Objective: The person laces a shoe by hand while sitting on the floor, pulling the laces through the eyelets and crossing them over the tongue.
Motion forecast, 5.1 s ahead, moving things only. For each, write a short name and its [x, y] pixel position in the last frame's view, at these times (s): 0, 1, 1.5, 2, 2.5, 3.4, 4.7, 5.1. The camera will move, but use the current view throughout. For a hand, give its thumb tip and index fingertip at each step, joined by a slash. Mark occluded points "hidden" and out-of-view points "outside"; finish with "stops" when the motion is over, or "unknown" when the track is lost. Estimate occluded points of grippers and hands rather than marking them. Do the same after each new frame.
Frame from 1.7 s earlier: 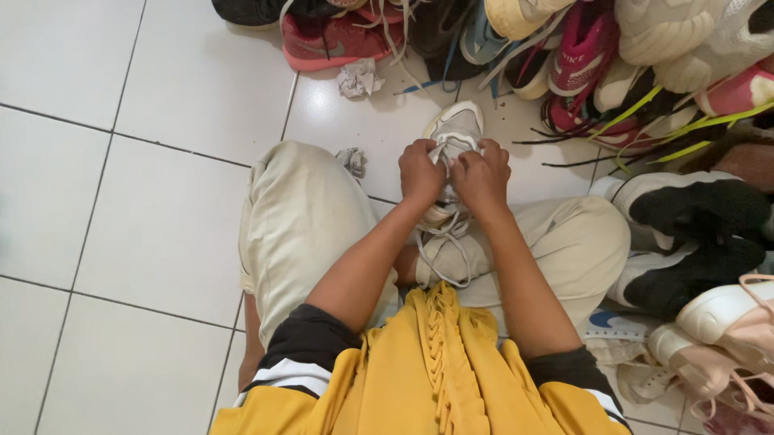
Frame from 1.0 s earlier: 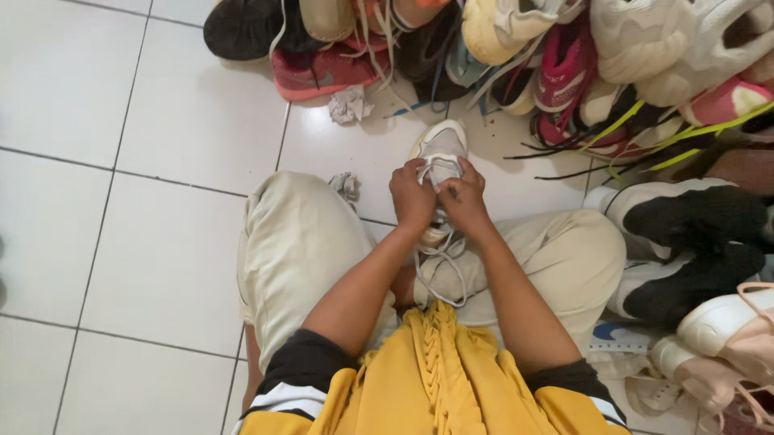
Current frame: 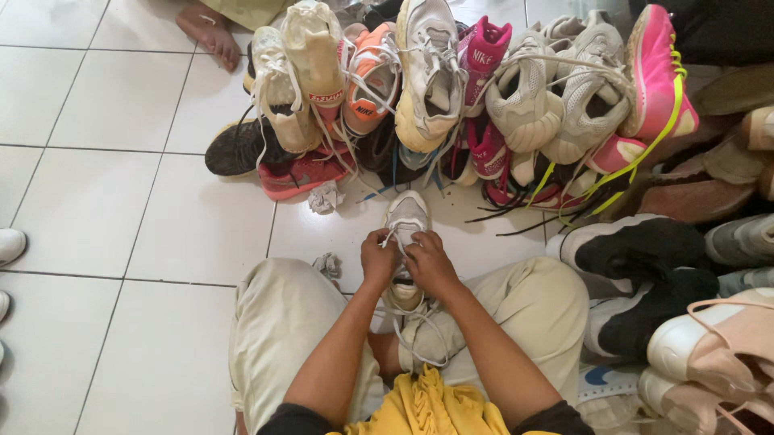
white and grey sneaker: [406, 248] [414, 245] [409, 239] [408, 243] [413, 241] [429, 239] [408, 249] [409, 245]
white shoelace: [409, 302] [409, 294] [413, 299] [408, 298] [408, 245] [411, 236] [411, 236] [423, 234]
left hand: [393, 236]/[388, 231] [393, 238]/[397, 231] [412, 245]/[406, 238] [407, 256]/[401, 256] [413, 240]/[410, 251] [377, 232]/[389, 239] [410, 271]/[389, 251] [403, 275]/[401, 263]
right hand: [404, 258]/[405, 251] [406, 286]/[411, 282] [435, 242]/[436, 241] [414, 249]/[429, 240] [413, 246]/[426, 240] [437, 222]/[433, 220] [470, 224]/[458, 220] [494, 205]/[476, 203]

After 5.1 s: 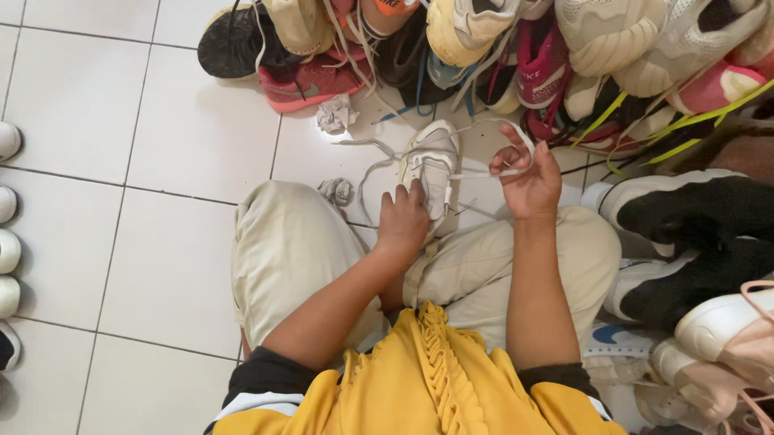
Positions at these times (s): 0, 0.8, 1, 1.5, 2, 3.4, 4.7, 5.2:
white shoelace: [447, 173] [434, 162] [433, 161] [397, 184] [405, 153] [421, 167] [416, 172] [407, 172]
left hand: [419, 214]/[418, 201] [447, 235]/[434, 233] [455, 241]/[442, 238] [374, 144]/[398, 149] [278, 133]/[294, 125] [421, 192]/[410, 180] [410, 174]/[412, 176] [375, 155]/[377, 158]
right hand: [540, 146]/[518, 141] [493, 172]/[491, 162] [495, 169]/[495, 163] [421, 223]/[416, 218] [500, 173]/[495, 167] [436, 164]/[436, 159] [423, 181]/[425, 168] [444, 189]/[444, 169]

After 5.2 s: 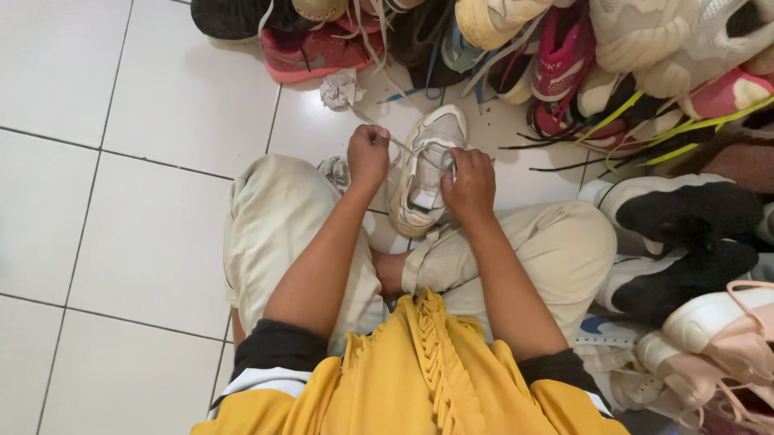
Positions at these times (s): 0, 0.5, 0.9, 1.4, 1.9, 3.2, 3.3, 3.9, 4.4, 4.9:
white and grey sneaker: [427, 170] [424, 172] [416, 171] [425, 175] [441, 171] [439, 171] [439, 171] [439, 165] stops
white shoelace: [414, 152] [394, 148] [392, 155] [414, 154] [406, 157] [429, 150] stops
left hand: [382, 132]/[383, 135] [275, 111]/[276, 113] [333, 129]/[335, 108] [397, 164]/[392, 168] [348, 161]/[343, 165] [413, 159]/[419, 147] [418, 161]/[416, 156] [418, 162]/[413, 169] [408, 155]/[401, 157] [412, 161]/[402, 138]
right hand: [449, 172]/[452, 151] [448, 177]/[465, 162] [445, 176]/[455, 175] [463, 180]/[465, 178] [478, 177]/[480, 179] [465, 172]/[476, 159] [464, 170]/[473, 162] [474, 169]/[473, 162] [483, 169]/[481, 160] [463, 165]/[472, 154]

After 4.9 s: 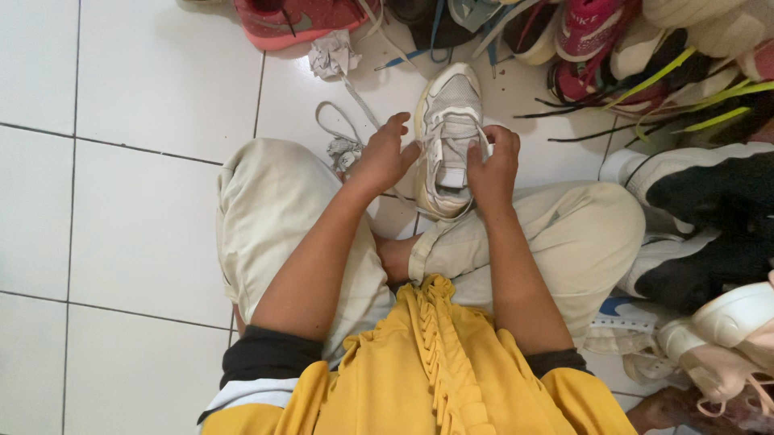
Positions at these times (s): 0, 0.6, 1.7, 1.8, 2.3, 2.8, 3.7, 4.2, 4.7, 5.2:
white shoelace: [435, 128] [439, 134] [442, 135] [442, 135] [443, 134] [442, 134] [438, 139] [443, 126] [467, 168] [459, 132]
left hand: [417, 143]/[406, 115] [429, 140]/[424, 145] [432, 136]/[426, 146] [432, 136]/[428, 145] [432, 142]/[424, 149] [427, 140]/[422, 148] [427, 146]/[415, 155] [456, 159]/[465, 148] [443, 127]/[446, 128] [424, 152]/[431, 86]
right hand: [475, 144]/[485, 131] [460, 151]/[469, 148] [463, 145]/[474, 150] [464, 145]/[472, 150] [468, 145]/[474, 151] [470, 146]/[475, 153] [460, 154]/[467, 159] [464, 158]/[464, 162] [504, 222]/[500, 238] [492, 149]/[485, 160]

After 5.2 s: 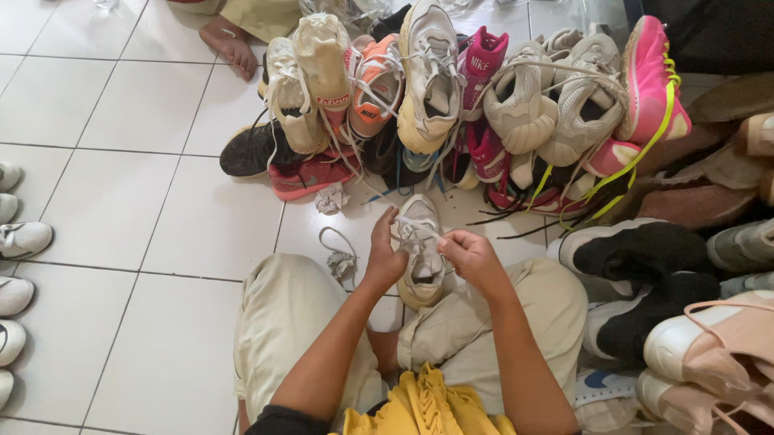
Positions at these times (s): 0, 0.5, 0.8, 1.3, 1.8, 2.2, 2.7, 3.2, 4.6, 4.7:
white shoelace: [418, 233] [419, 241] [402, 242] [420, 250] [426, 246] [430, 232] [424, 234] [429, 237] stops
left hand: [399, 252]/[397, 208] [414, 248]/[419, 232] [375, 230]/[379, 221] [428, 255]/[427, 251] [431, 247]/[432, 246] [418, 232]/[421, 233] [421, 234]/[423, 234] [429, 241]/[427, 242] stops
right hand: [440, 239]/[438, 248] [431, 251]/[430, 253] [436, 248]/[435, 257] [430, 256]/[430, 262] [437, 248]/[433, 252] [433, 245]/[444, 235] [447, 243]/[443, 238] [447, 245]/[447, 245] stops

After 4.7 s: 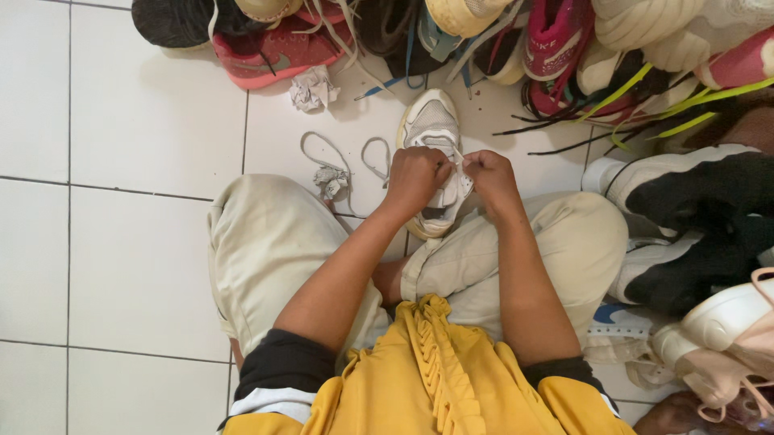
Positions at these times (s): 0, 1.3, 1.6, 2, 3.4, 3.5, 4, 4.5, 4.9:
left hand: [452, 165]/[444, 166] [433, 183]/[404, 154] [426, 177]/[408, 176] [421, 179]/[413, 179] [428, 180]/[418, 154] [424, 177]/[418, 156] [415, 174]/[408, 153] [430, 172]/[420, 155] [412, 156]/[412, 160]
right hand: [466, 163]/[462, 161] [470, 157]/[469, 155] [489, 161]/[488, 160] [575, 161]/[573, 162] [481, 163]/[474, 161] [488, 166]/[481, 167] [559, 151]/[555, 151] [495, 169]/[492, 150] [476, 164]/[472, 160]

